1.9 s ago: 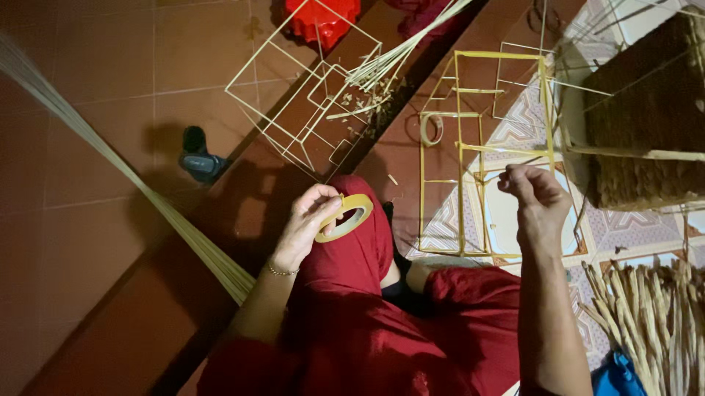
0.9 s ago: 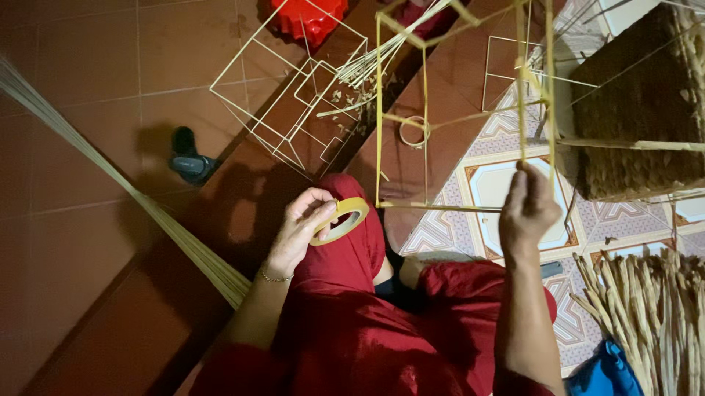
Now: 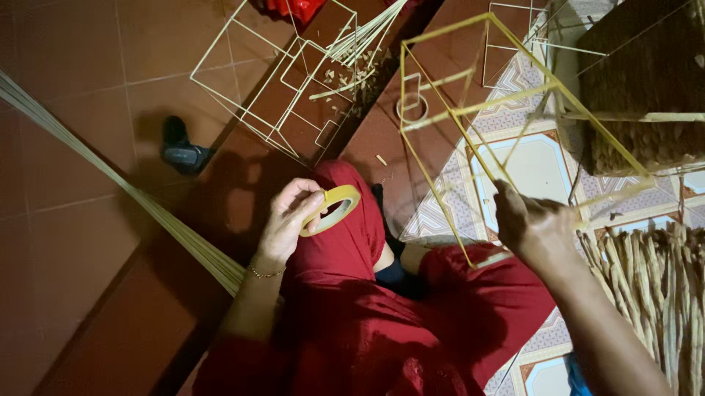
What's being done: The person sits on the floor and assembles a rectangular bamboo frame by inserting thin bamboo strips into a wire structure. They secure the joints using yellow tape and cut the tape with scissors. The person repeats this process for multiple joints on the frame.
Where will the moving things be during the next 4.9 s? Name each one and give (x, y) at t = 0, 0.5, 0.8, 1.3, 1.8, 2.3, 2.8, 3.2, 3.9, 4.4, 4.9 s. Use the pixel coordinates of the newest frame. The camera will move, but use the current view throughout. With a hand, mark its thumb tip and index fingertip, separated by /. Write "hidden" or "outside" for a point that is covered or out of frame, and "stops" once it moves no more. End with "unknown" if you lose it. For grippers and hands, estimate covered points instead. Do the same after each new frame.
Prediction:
yellow tape roll: (329, 210) (322, 212) (330, 202) (375, 218) (433, 244) (506, 277) (513, 234) (479, 235) (450, 237) (361, 229) (312, 228)
yellow-taped wire frame: (509, 137) (488, 92) (509, 104) (551, 147) (531, 162) (551, 210) outside outside outside stops
left hand: (319, 195)/(322, 197) (308, 196)/(311, 195) (320, 186)/(321, 185) (372, 204)/(374, 204) (454, 240)/(449, 234) (524, 256)/(530, 253) (521, 204)/(527, 204) (487, 207)/(493, 207) (456, 216)/(456, 217) (362, 208)/(366, 208) (307, 207)/(312, 201)
right hand: (505, 199)/(499, 183) (487, 162)/(490, 147) (563, 203)/(566, 189) (704, 240)/(682, 226) (622, 253)/(610, 245) (667, 324)/(646, 308) outside outside outside (585, 147)/(628, 122) outside

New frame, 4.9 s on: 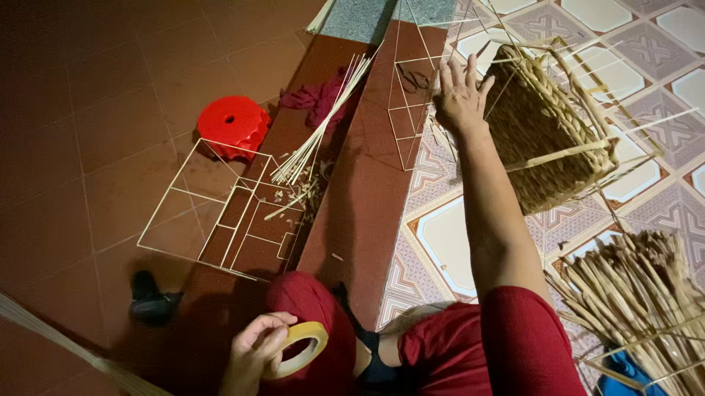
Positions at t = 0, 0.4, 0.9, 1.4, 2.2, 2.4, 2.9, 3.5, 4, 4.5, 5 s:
yellow tape roll: (295, 349) (313, 342) (388, 332) (441, 320) (467, 293) (459, 277) (446, 261) (427, 266) (364, 232) (374, 242) hidden
bare wire frame: (435, 93) (467, 146) (478, 213) (507, 222) (507, 222) (507, 222) (507, 222) (507, 222) (507, 222) (492, 226) (493, 227)
left hand: (285, 328)/(289, 321) (305, 326)/(310, 320) (380, 320)/(382, 318) (440, 312)/(446, 306) (439, 324)/(448, 301) (455, 299)/(462, 289) (467, 278)/(465, 262) (432, 257)/(435, 247) (403, 236)/(375, 230) (402, 238)/(392, 227) (398, 238)/(409, 233)
right hand: (443, 94)/(442, 59) (427, 146)/(435, 143) (414, 243)/(423, 230) (464, 317)/(464, 305) (519, 275)/(516, 274) (540, 245)/(539, 250) (536, 228)/(534, 230) (536, 233)/(538, 233) (536, 234)/(540, 234) (536, 237)/(556, 233) (528, 240)/(522, 233)

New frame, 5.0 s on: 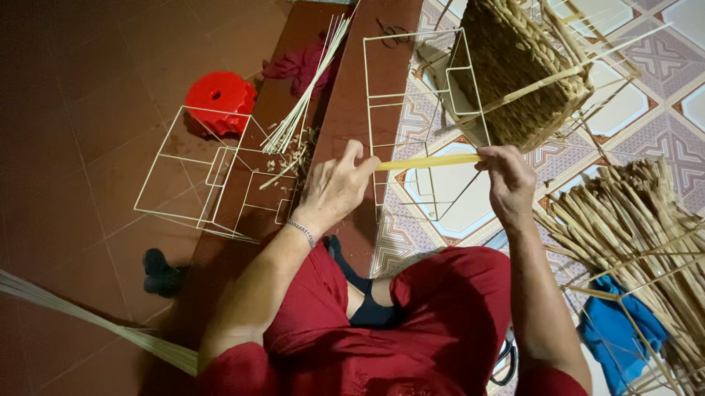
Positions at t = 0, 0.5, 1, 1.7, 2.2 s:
bare wire frame: (424, 121) (423, 119) (424, 115) (416, 119) (402, 121)
left hand: (363, 168)/(374, 162) (380, 167)/(374, 161) (381, 166)/(374, 166) (404, 184)/(398, 184) (439, 209)/(425, 192)
right hand: (489, 158)/(482, 152) (481, 159)/(481, 152) (481, 154)/(500, 134) (497, 142)/(495, 147) (453, 187)/(443, 190)

